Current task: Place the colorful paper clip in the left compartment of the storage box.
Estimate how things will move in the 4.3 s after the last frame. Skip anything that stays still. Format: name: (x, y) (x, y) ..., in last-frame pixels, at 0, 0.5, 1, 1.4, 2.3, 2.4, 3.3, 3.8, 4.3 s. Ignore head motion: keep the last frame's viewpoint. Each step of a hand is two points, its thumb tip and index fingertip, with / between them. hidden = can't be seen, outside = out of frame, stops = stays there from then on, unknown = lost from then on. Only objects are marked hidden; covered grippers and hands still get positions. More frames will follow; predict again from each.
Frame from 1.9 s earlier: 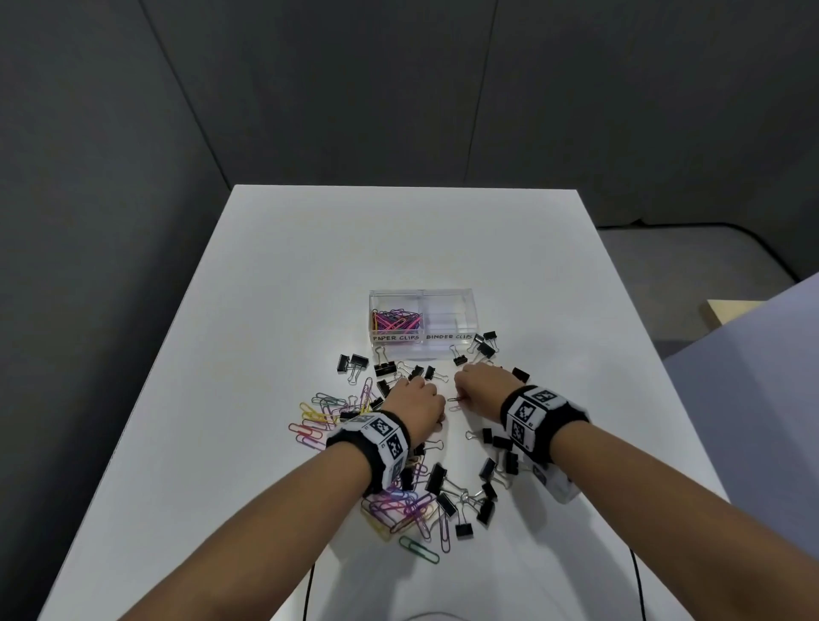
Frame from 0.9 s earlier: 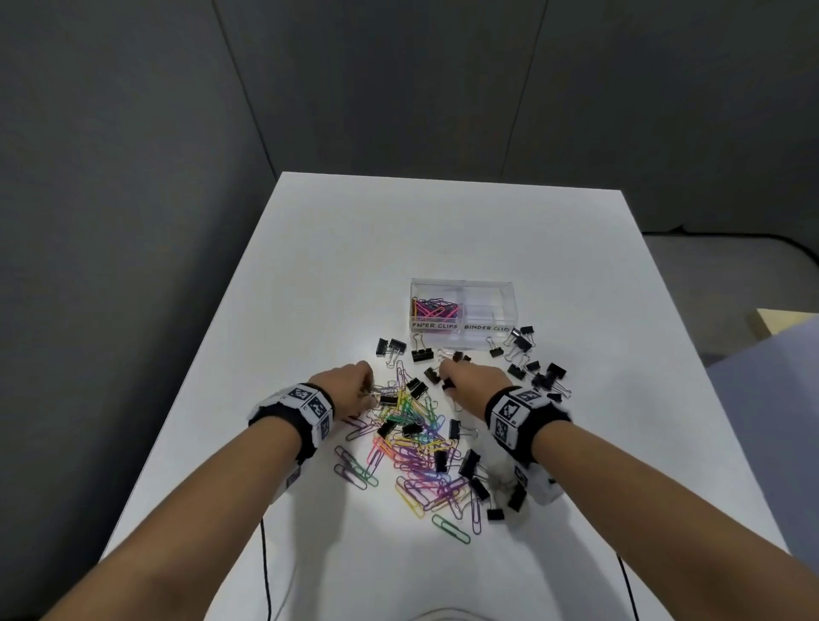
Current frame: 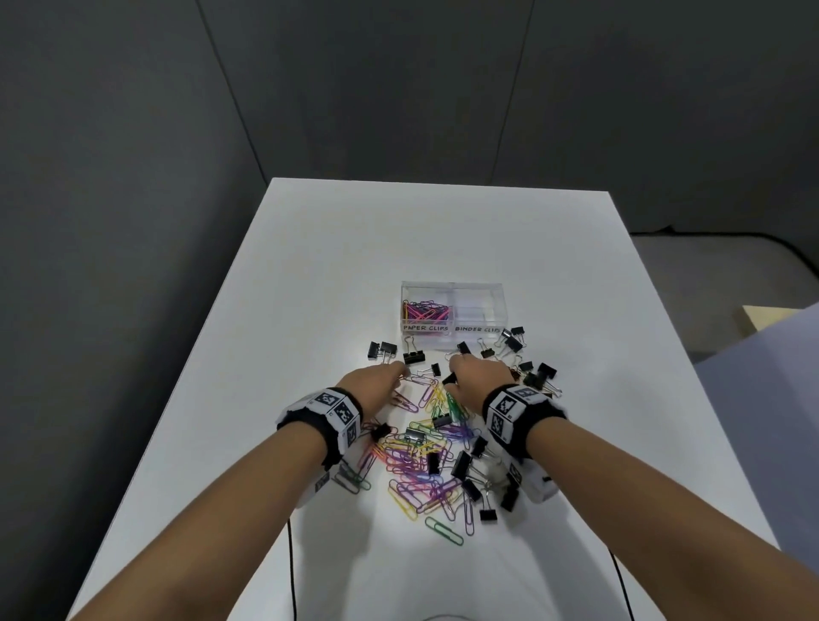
small black binder clip: (436, 369) (436, 369) (436, 369) (436, 369) (436, 369) (436, 369) (436, 369) (436, 369) (402, 370)
left hand: (390, 380)/(404, 370) (424, 392)/(417, 367) (409, 376)/(407, 370) (390, 371)/(390, 378) (417, 371)/(409, 359) (415, 353)/(413, 349) (416, 281)/(408, 283) (451, 317)/(451, 315) (392, 401)/(403, 383)
right hand: (445, 378)/(456, 369) (444, 389)/(461, 378) (446, 378)/(459, 376) (469, 367)/(482, 361) (465, 391)/(470, 390) (464, 390)/(470, 388) (433, 293)/(422, 284) (488, 363)/(489, 370) (484, 399)/(489, 397)

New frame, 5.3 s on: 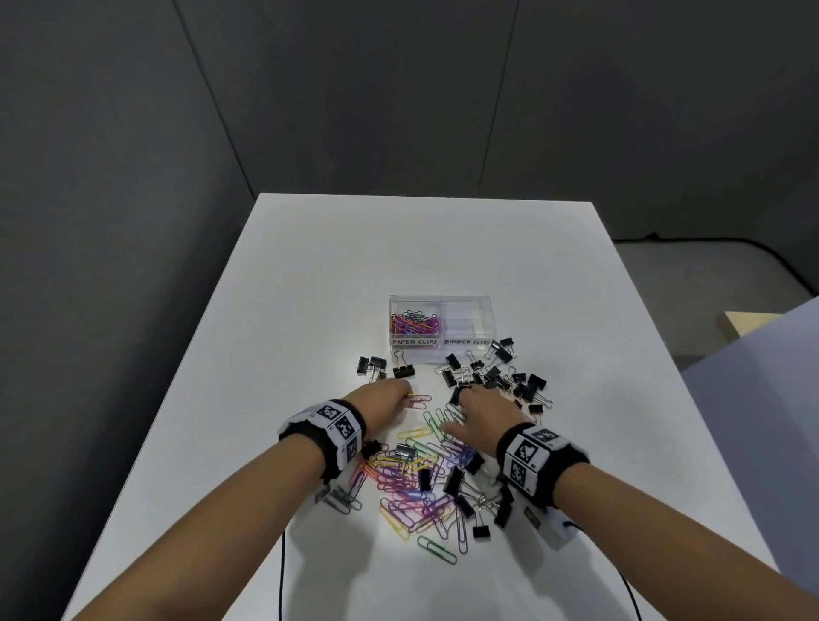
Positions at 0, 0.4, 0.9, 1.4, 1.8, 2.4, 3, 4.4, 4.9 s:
left hand: (404, 396)/(406, 396) (425, 406)/(394, 411) (408, 391)/(409, 396) (422, 423)/(412, 416) (407, 412)/(425, 408) (462, 448)/(467, 428) (402, 413)/(414, 401) (342, 417)/(341, 419) (330, 412)/(305, 423)
right hand: (441, 421)/(464, 407) (442, 420)/(444, 409) (465, 401)/(461, 406) (467, 391)/(480, 392) (497, 412)/(494, 406) (474, 401)/(494, 400) (473, 406)/(475, 409) (447, 442)/(449, 424) (446, 438)/(454, 431)

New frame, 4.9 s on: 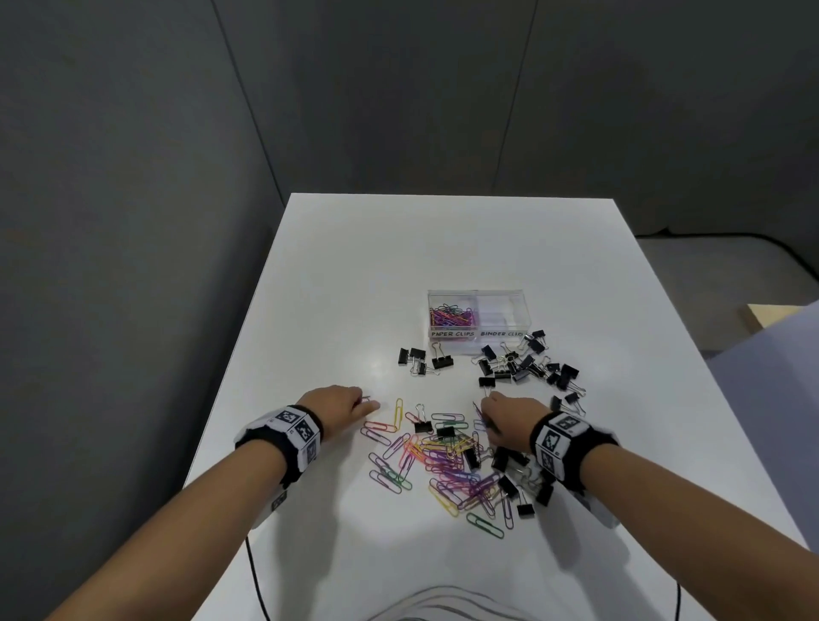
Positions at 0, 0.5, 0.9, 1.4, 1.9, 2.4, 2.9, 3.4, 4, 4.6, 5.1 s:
black binder clip: (424, 426) (424, 426) (424, 426) (424, 426) (424, 426) (424, 426) (441, 413) (442, 405) (433, 380) stops
green paper clip: hidden hidden hidden hidden (465, 422) (465, 422) (465, 422) (465, 422) (463, 413) (461, 404) (461, 398)
left hand: (376, 399)/(351, 410) (369, 432)/(367, 412) (410, 430)/(400, 413) (434, 416)/(423, 410) (423, 327)/(413, 326) (457, 310)/(457, 301) (441, 403)/(455, 391) (438, 400)/(435, 389) (439, 417)/(433, 399) (421, 410)/(424, 402) (419, 408)/(419, 407)
right hand: (485, 423)/(490, 418) (503, 398)/(503, 402) (499, 416)/(516, 417) (497, 350)/(498, 360) (454, 311)/(439, 289) (515, 385)/(520, 387) (518, 418)/(525, 417) (506, 429)/(506, 428) (459, 409)/(444, 390) (473, 403)/(473, 398) (470, 399)/(474, 396)

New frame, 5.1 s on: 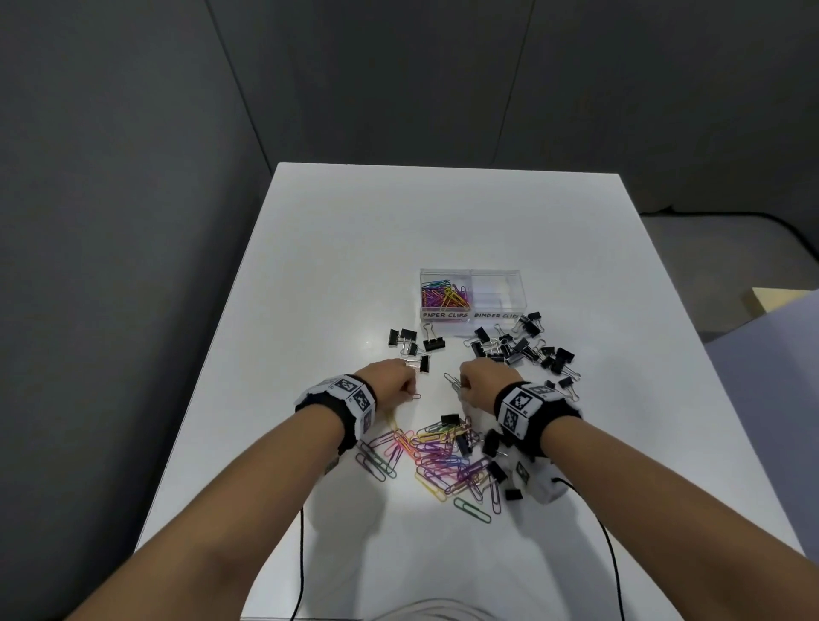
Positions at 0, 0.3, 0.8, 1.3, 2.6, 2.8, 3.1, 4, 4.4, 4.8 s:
green paper clip: (453, 382) (463, 395) (462, 393) (460, 390) hidden hidden hidden hidden hidden hidden
green paper clip: hidden hidden hidden hidden hidden (449, 411) (460, 397) (463, 383) stops
left hand: (409, 391)/(409, 390) (378, 382)/(387, 382) (380, 417)/(396, 396) (398, 402)/(398, 400) (417, 409)/(408, 393) (412, 410)/(407, 395) (410, 407)/(403, 397) (420, 396)/(427, 373) (423, 388)/(403, 374) (422, 384)/(417, 373)
right hand: (462, 382)/(466, 379) (480, 380)/(477, 371) (464, 391)/(482, 386) (464, 391)/(472, 392) (466, 411)/(445, 397) (470, 412)/(461, 397) (474, 419)/(483, 400) (496, 388)/(500, 384) (504, 396)/(512, 386) (476, 407)/(484, 391)

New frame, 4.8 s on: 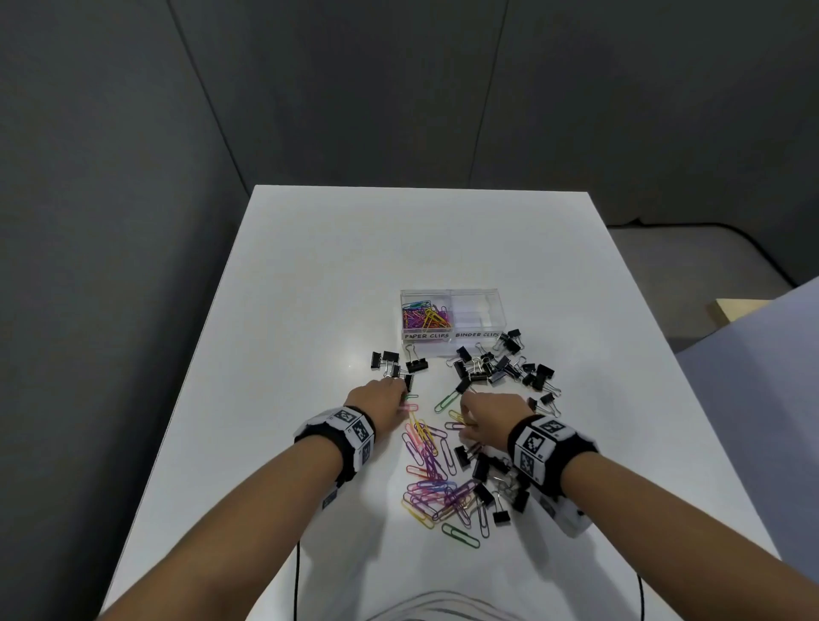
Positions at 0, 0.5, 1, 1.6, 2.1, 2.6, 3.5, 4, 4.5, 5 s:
bunch of colorful paper clips: hidden hidden hidden hidden (385, 366) (388, 301) hidden hidden hidden hidden
left hand: (406, 404)/(400, 393) (407, 400)/(403, 401) (428, 413)/(418, 407) (417, 413)/(409, 409) (381, 354)/(381, 357) (384, 291)/(384, 294) (443, 397)/(452, 380) (426, 466)/(444, 426) (436, 513)/(448, 454) (428, 438)/(430, 393)
right hand: (459, 425)/(467, 408) (460, 419)/(466, 409) (456, 385)/(466, 393) (467, 406)/(471, 408) (446, 306)/(455, 316) (426, 304)/(412, 286) (471, 454)/(460, 434) (464, 439)/(457, 429) (497, 524)/(478, 488) (489, 403)/(484, 398)

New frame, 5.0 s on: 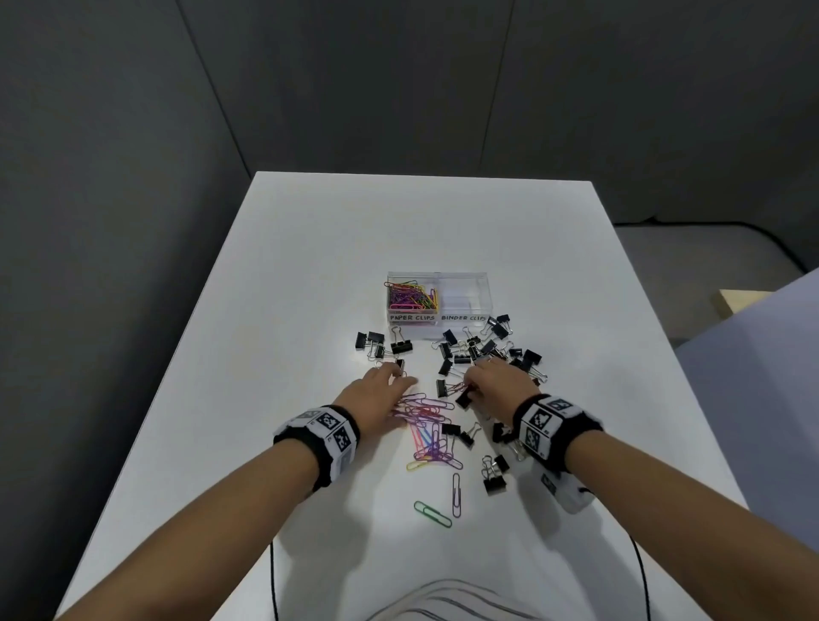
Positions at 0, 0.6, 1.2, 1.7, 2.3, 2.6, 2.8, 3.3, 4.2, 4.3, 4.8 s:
left hand: (407, 418)/(413, 374) (396, 388)/(404, 371) (394, 373)/(394, 378) (408, 369)/(379, 389) (364, 383)/(382, 368) (384, 410)/(373, 395) (381, 404)/(373, 400) (381, 389)/(395, 380) (418, 414)/(410, 401) (416, 412)/(410, 402) (400, 389)/(392, 386)
right hand: (471, 385)/(468, 381) (470, 387)/(466, 382) (496, 351)/(498, 361) (462, 378)/(470, 373) (442, 392)/(450, 377) (424, 400)/(441, 383) (431, 399)/(441, 391) (455, 384)/(457, 382) (445, 404)/(442, 391) (445, 401)/(441, 394) (448, 390)/(446, 393)

